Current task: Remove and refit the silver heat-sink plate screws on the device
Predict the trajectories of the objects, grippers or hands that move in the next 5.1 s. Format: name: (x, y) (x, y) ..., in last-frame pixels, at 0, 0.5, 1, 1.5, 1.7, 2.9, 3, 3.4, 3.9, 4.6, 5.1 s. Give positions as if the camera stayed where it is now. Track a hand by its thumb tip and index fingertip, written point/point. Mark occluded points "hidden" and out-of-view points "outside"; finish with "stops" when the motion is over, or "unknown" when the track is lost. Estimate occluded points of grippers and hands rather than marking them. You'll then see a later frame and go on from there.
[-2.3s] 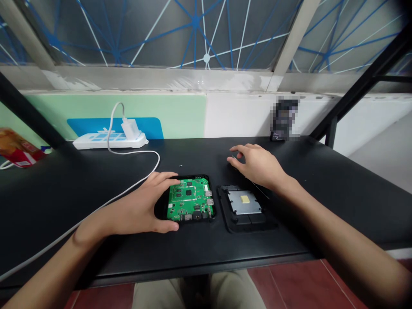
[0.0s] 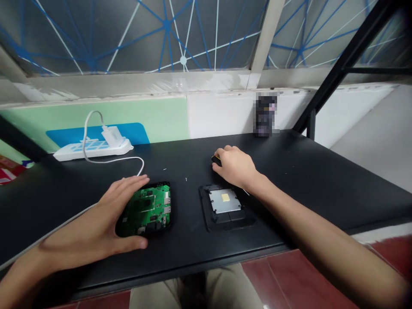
black device case with green circuit board: (147, 209) (137, 196) stops
black cover with silver heat-sink plate and label: (226, 205) (227, 205) (225, 206) (219, 207) (218, 207) (209, 201) stops
yellow and black screwdriver: (218, 159) (225, 149) (226, 145) (225, 145) (225, 145) (221, 150) (221, 150) (219, 149) (221, 150) (219, 149) (218, 165)
left hand: (145, 238)/(150, 180) (224, 241)/(214, 184) (220, 236)/(213, 182) (211, 238)/(208, 184) (210, 239)/(207, 183) (202, 231)/(200, 182) (202, 232)/(200, 182) (201, 231)/(200, 181) (198, 233)/(199, 181) (199, 233)/(199, 181) (197, 229)/(203, 177)
right hand: (216, 162)/(216, 158) (220, 138)/(223, 127) (222, 134)/(224, 121) (219, 139)/(218, 126) (220, 137)/(221, 124) (219, 138)/(226, 123) (219, 138)/(227, 123) (214, 144)/(214, 132) (218, 140)/(224, 123) (213, 147)/(213, 135) (212, 166)/(211, 160)

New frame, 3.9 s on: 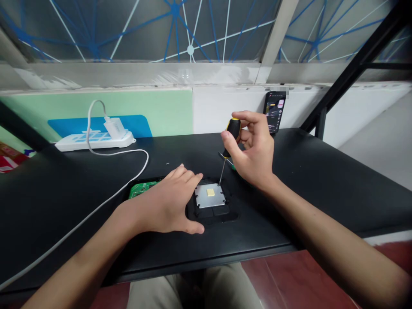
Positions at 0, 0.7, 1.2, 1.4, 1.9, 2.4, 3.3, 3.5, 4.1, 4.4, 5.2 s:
black cover with silver heat-sink plate and label: (210, 199) (211, 200) (212, 199) (211, 198) (207, 190) (195, 173) (189, 168) (189, 167) (189, 171) (188, 170) (183, 166)
yellow and black screwdriver: (229, 145) (226, 145) (222, 161) (223, 160) (223, 162) (225, 170) stops
left hand: (200, 230)/(202, 177) (201, 230)/(202, 177) (199, 226)/(206, 173) (195, 222)/(206, 171) (189, 213)/(203, 163) (180, 198)/(187, 151) (176, 190)/(182, 146) (176, 190)/(181, 146) (186, 194)/(191, 145) (190, 194)/(193, 142) (190, 210)/(167, 123)
right hand: (226, 135)/(233, 116) (219, 143)/(219, 130) (216, 162)/(215, 156) (215, 164)/(215, 157) (217, 164)/(215, 157) (214, 141)/(204, 142) (201, 198)/(189, 140) (202, 196)/(190, 138) (195, 202)/(190, 133) (193, 210)/(191, 131) (190, 223)/(190, 131)

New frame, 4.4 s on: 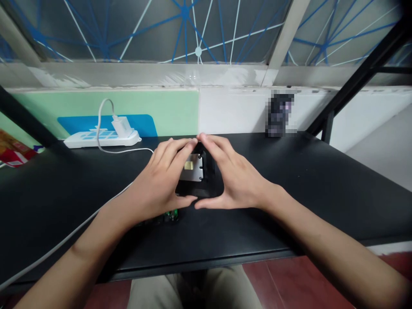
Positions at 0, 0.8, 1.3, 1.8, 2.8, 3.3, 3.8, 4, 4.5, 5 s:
black device case with green circuit board: (166, 217) (166, 217) (166, 217) (166, 217) (152, 223) (158, 223) (159, 223) (159, 222) (159, 222) (173, 235)
black cover with silver heat-sink plate and label: (193, 170) (185, 166) (173, 182) (155, 193) (164, 198) (168, 199) (169, 199) (169, 198) (169, 199) (178, 208)
yellow and black screwdriver: (231, 171) (231, 171) (231, 171) (231, 171) (231, 171) (231, 171) (231, 171) (231, 171) (231, 171) (229, 160)
left hand: (195, 194)/(201, 142) (197, 210)/(178, 122) (160, 210)/(158, 145) (134, 222)/(150, 163) (149, 229)/(162, 176) (155, 229)/(167, 179) (154, 230)/(166, 178) (153, 230)/(166, 177) (155, 229)/(165, 176) (162, 242)/(173, 179)
right hand: (198, 210)/(201, 131) (196, 223)/(198, 131) (183, 217)/(189, 139) (160, 232)/(172, 147) (168, 235)/(175, 157) (177, 231)/(174, 159) (175, 232)/(172, 168) (173, 228)/(174, 166) (172, 228)/(175, 168) (220, 158)/(227, 150)

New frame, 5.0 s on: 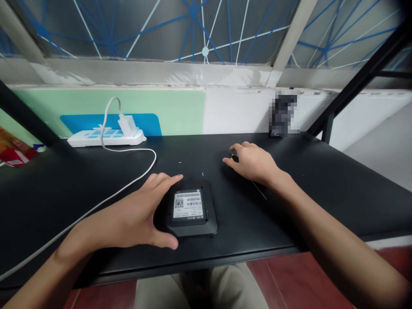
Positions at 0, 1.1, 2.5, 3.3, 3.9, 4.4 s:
yellow and black screwdriver: (236, 160) (234, 151) (228, 147) (227, 149) (225, 151) (231, 150)
left hand: (175, 240)/(183, 178) (179, 236)/(184, 181) stops
right hand: (226, 158)/(233, 150) (229, 145)/(232, 137) (239, 126)/(237, 122) (240, 131)/(234, 123) (239, 137)/(234, 122) (245, 136)/(239, 119)

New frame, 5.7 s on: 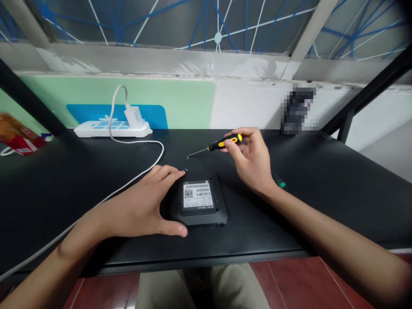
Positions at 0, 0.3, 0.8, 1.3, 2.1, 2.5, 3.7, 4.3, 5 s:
black device case with green circuit board: (202, 223) (201, 218) (200, 219) (200, 219) (200, 218) (200, 219) (205, 223) (208, 220) (210, 219)
black cover with silver heat-sink plate and label: (198, 197) (198, 195) (197, 195) (198, 195) (198, 195) (197, 194) (201, 197) (205, 195) (206, 195)
yellow and black screwdriver: (218, 145) (237, 143) (230, 158) (230, 161) (240, 158) (223, 144) (230, 147) (227, 155) (220, 161)
small silver screw: (187, 157) (209, 175) (214, 202) (216, 207) hidden hidden hidden hidden hidden
small silver screw: (186, 170) (186, 170) (186, 170) (186, 170) (186, 170) (186, 170) (192, 172) (198, 187) (189, 198)
left hand: (187, 231)/(188, 175) (187, 228)/(187, 175) (187, 227)/(188, 173) (187, 227)/(188, 173) (186, 227)/(186, 172) (185, 228)/(181, 174) (190, 230)/(184, 181) (197, 229)/(187, 177) (198, 227)/(188, 177)
right hand: (226, 141)/(233, 135) (251, 121)/(250, 121) (238, 134)/(230, 130) (238, 135)/(229, 131) (252, 132)/(243, 119) (235, 137)/(243, 130) (247, 127)/(247, 126) (245, 129)/(239, 132) (234, 137)/(231, 137)

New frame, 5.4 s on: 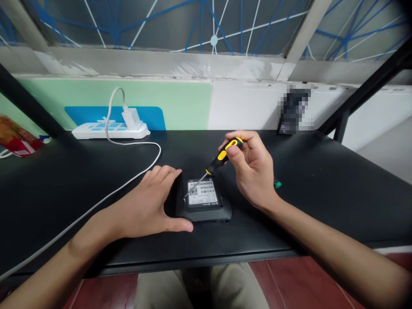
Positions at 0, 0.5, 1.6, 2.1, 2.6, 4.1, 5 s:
black device case with green circuit board: (206, 219) (206, 219) (205, 218) (205, 219) (205, 218) (212, 206) (211, 204)
black cover with silver heat-sink plate and label: (203, 195) (203, 195) (203, 195) (203, 195) (203, 195) (210, 185) (209, 185)
yellow and black screwdriver: (215, 165) (217, 163) (238, 151) (236, 163) (251, 142) (241, 138) (240, 138)
left hand: (194, 226)/(186, 177) (191, 230)/(188, 191) (185, 225)/(184, 207) (186, 226)/(184, 207) (189, 229)/(192, 177) (201, 215)/(201, 162) (200, 216)/(198, 164)
right hand: (227, 146)/(229, 139) (227, 143)/(229, 138) (246, 122)/(240, 122) (221, 156)/(223, 152) (261, 113)/(259, 108) (247, 121)/(253, 106) (255, 121)/(253, 104)

